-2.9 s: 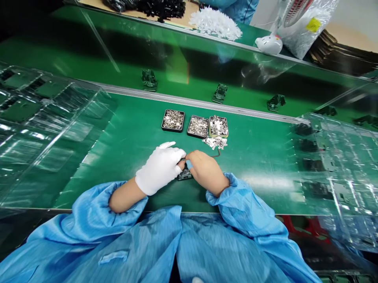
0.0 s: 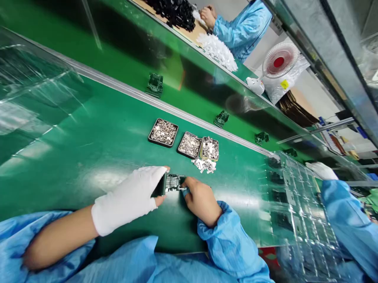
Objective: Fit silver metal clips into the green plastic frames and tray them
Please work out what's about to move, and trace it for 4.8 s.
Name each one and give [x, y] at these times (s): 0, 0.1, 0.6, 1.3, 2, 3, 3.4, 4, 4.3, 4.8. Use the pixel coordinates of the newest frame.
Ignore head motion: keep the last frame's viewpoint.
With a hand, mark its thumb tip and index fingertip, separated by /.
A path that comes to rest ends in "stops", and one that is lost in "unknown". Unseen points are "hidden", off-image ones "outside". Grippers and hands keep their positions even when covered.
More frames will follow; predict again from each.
green plastic frame: [170, 183] [169, 183] [175, 182] [174, 191] [174, 191] [176, 193] [174, 193] [177, 195] [177, 195] [184, 176]
small white label strip: hidden hidden hidden hidden [202, 165] [179, 181] [175, 180] [179, 175] [198, 167] [200, 172]
left hand: [161, 192]/[169, 172] [160, 191]/[169, 171] [167, 191]/[170, 168] [169, 200]/[177, 176] [168, 197]/[175, 173] [171, 183]/[176, 177] [173, 182]/[177, 177] [176, 180]/[176, 171] [162, 164]/[160, 152] [171, 187]/[171, 166]
right hand: [189, 194]/[182, 188] [187, 191]/[182, 189] [191, 181]/[185, 182] [208, 172]/[202, 171] [206, 170]/[202, 170] [185, 180]/[182, 182] [181, 183]/[176, 183] [180, 181]/[180, 177] [200, 171]/[194, 165] [179, 184]/[186, 163]

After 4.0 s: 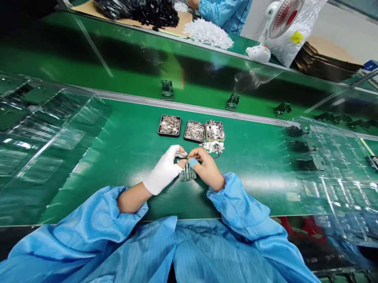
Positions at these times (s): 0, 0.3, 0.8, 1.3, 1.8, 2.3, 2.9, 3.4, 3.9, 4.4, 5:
green plastic frame: [188, 171] [188, 171] [191, 156] [172, 153] [171, 151] [167, 152] [125, 82] [160, 89] [148, 92] [135, 67] [110, 80]
black hex key: hidden hidden hidden hidden [198, 168] [201, 166] [184, 175] [186, 177] [184, 181] stops
small white label strip: [187, 157] [201, 147] [204, 151] [207, 155] [210, 160] stops
left hand: [186, 161]/[185, 155] [169, 149]/[167, 140] [182, 167]/[179, 151] [170, 167]/[163, 147] [170, 167]/[160, 146] [164, 168]/[154, 146] [130, 85]/[117, 74] [162, 111]/[149, 91] [130, 94]/[146, 81] [132, 68]/[123, 59] [112, 74]/[101, 71]
right hand: [190, 162]/[189, 159] [205, 150]/[199, 147] [189, 164]/[192, 147] [192, 169]/[190, 154] [197, 172]/[193, 174] [197, 169]/[191, 173] [192, 178]/[183, 178] [194, 175]/[188, 180] [195, 180]/[186, 184] stops

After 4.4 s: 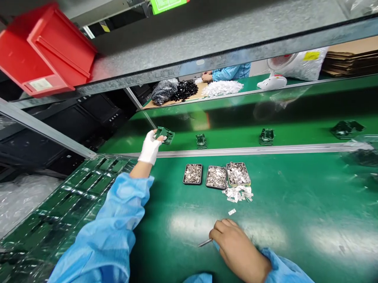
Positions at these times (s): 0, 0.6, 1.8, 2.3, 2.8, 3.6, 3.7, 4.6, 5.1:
green plastic frame: [165, 136] [154, 143] [162, 142] stops
green plastic frame: hidden hidden hidden hidden hidden hidden hidden [101, 188] [183, 236]
black hex key: [210, 241] [210, 240] [227, 233] [218, 221] stops
left hand: [163, 137]/[159, 132] [155, 139]/[150, 139] [214, 224]/[215, 224] unknown
right hand: [222, 240]/[212, 244] [219, 241]/[212, 243] [237, 209]/[232, 208] [241, 213]/[236, 215] [244, 208]/[240, 213] [238, 224]/[228, 221] [236, 225]/[228, 221] [233, 211]/[227, 206] [192, 252]/[184, 216]

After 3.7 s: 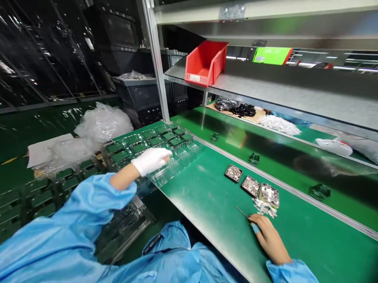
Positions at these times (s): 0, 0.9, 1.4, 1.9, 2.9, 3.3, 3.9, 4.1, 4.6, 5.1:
green plastic frame: hidden [199, 146] [234, 200] [238, 196] [238, 196] [238, 196] [238, 196] [238, 196] [238, 196] [235, 200]
silver metal clip: hidden hidden hidden hidden hidden [232, 171] [234, 201] [233, 208] [235, 214] [242, 200]
left hand: [170, 160]/[173, 158] [194, 147]/[191, 150] [226, 178]/[222, 183] [229, 174]/[227, 176] [231, 168]/[228, 171] [233, 171]/[230, 170] [233, 206]/[233, 203] [233, 214]/[229, 216] [237, 219]/[233, 219] [228, 209]/[231, 196]
right hand: [254, 225]/[247, 220] [261, 213]/[255, 208] [225, 215]/[226, 193] [240, 216]/[237, 210] [250, 215]/[243, 212] [248, 210]/[245, 209] [237, 203]/[234, 205] [239, 213]/[234, 215] [237, 219]/[233, 221] [243, 204]/[243, 205]

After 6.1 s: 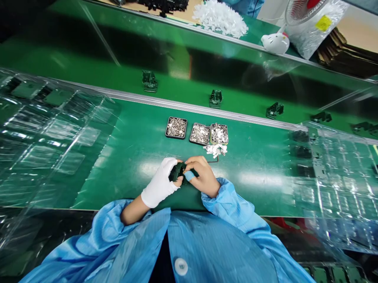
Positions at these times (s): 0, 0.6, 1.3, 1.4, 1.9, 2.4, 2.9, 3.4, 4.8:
green plastic frame: [178, 171] [179, 173] [180, 169] [181, 169] [183, 171] [184, 173] stops
left hand: [181, 175]/[182, 164] [184, 178]/[184, 166] [181, 170]/[186, 163] [182, 168]/[185, 164] [184, 173]/[184, 163] [183, 169]/[183, 168] [184, 169]/[184, 169] [181, 164]/[182, 158] [185, 156]/[186, 156]
right hand: [189, 171]/[186, 172] [189, 172]/[186, 173] [188, 169]/[186, 169] [188, 169]/[187, 170] [190, 168]/[187, 167] [192, 174]/[185, 168] [193, 175]/[188, 170] [195, 163]/[191, 164] [192, 154]/[192, 153]

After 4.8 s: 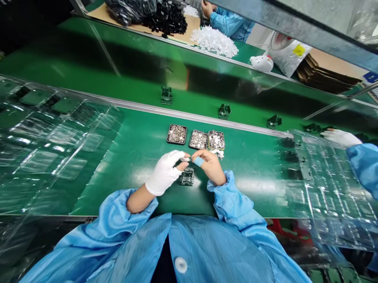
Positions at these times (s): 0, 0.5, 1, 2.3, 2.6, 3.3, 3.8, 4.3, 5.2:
green plastic frame: [187, 177] [187, 177] [187, 177] [182, 173] [183, 174] [182, 180] [182, 175] [182, 170] [181, 170]
silver metal clip: hidden [197, 144] [197, 151] [187, 166] hidden hidden hidden hidden hidden
left hand: [186, 160]/[187, 160] [196, 142]/[195, 147] [196, 149]/[193, 154] [185, 176]/[184, 165] [185, 177]/[184, 166] [179, 172]/[178, 176] [182, 169]/[182, 163] [180, 177]/[179, 162] [179, 177]/[179, 162]
right hand: [193, 158]/[193, 157] [198, 143]/[200, 141] [196, 152]/[197, 153] [191, 170]/[188, 172] [192, 170]/[189, 171] [189, 176]/[184, 175] [192, 171]/[188, 171] [204, 168]/[198, 167] [199, 170]/[192, 169]

